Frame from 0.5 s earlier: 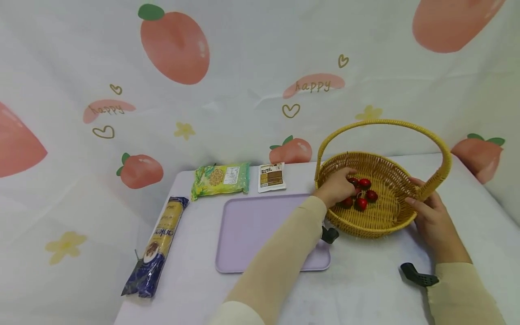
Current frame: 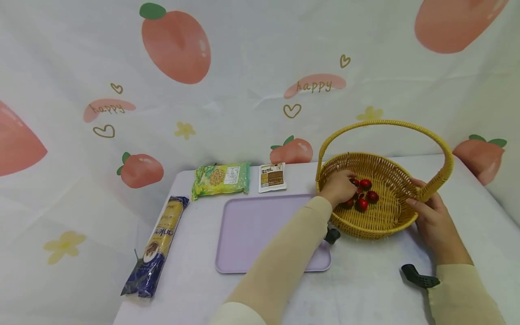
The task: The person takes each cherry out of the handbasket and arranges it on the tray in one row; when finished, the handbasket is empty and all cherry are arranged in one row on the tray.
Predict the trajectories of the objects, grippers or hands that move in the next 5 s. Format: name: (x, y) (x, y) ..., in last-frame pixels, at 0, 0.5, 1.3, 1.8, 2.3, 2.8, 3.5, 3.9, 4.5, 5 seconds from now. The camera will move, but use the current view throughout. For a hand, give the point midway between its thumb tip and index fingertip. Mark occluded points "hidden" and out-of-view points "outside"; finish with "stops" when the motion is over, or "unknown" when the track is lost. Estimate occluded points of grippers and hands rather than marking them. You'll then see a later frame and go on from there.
red cherry: (354, 182) hidden hidden (361, 172) (356, 185) (310, 199) (307, 221) (310, 225) (318, 224) (318, 222)
left hand: (355, 183) (358, 189) (360, 182) (365, 171) (359, 186) (311, 201) (309, 223) (312, 227) (319, 227) (316, 220)

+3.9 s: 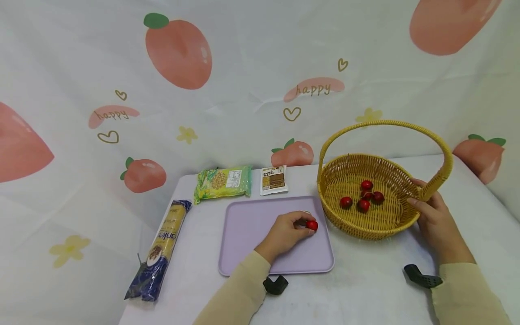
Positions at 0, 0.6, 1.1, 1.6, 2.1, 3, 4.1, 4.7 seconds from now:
red cherry: (346, 202) (346, 202) (346, 202) (346, 202) (346, 202) (346, 202) hidden (363, 190)
left hand: (314, 228) (321, 228) (318, 221) (304, 204) (321, 183) (344, 165) (359, 199) (364, 196)

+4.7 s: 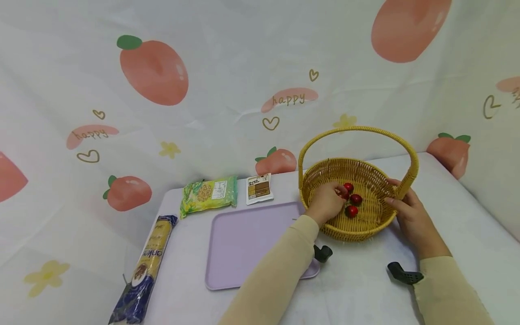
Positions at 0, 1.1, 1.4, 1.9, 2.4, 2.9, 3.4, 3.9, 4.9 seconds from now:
red cherry: (342, 192) (341, 189) (321, 200) (290, 213) (286, 222) (288, 227) (290, 229) stops
left hand: (345, 198) (343, 182) (325, 197) (295, 214) (290, 224) (291, 230) (292, 231) (293, 231) (281, 206)

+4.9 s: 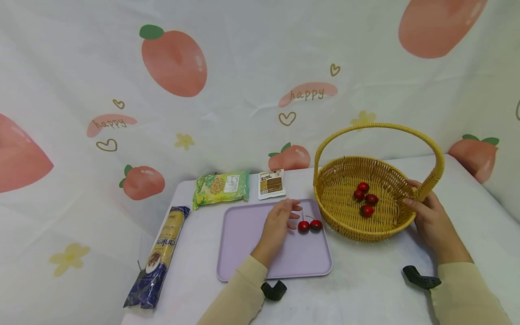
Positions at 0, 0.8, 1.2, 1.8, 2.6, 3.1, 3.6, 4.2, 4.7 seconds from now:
red cherry: (366, 211) (366, 211) (366, 211) (366, 211) (370, 208) (362, 191) (344, 190) (309, 208) (287, 216)
left hand: (294, 203) (346, 174) (371, 181) (376, 205) (378, 215) (376, 198) (351, 191) (314, 209) (291, 219)

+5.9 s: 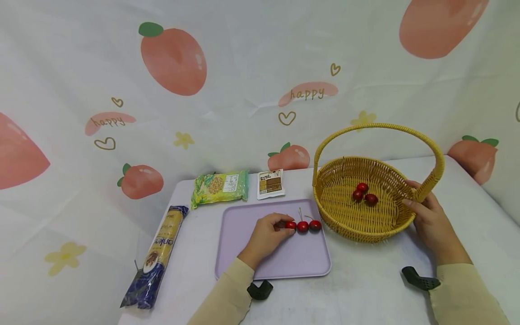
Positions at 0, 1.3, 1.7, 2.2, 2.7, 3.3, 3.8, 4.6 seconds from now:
left hand: (292, 228) (289, 218) (284, 202) (310, 184) (342, 168) (363, 172) (366, 193) (364, 193)

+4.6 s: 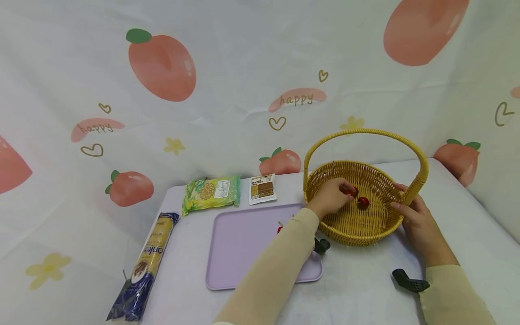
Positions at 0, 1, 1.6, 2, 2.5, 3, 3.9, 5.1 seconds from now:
dark red cherry: (348, 192) (331, 187) (291, 199) (273, 211) (270, 222) (270, 231) stops
left hand: (354, 196) (335, 186) (297, 202) (276, 212) (272, 224) (273, 232) (272, 233) (264, 214)

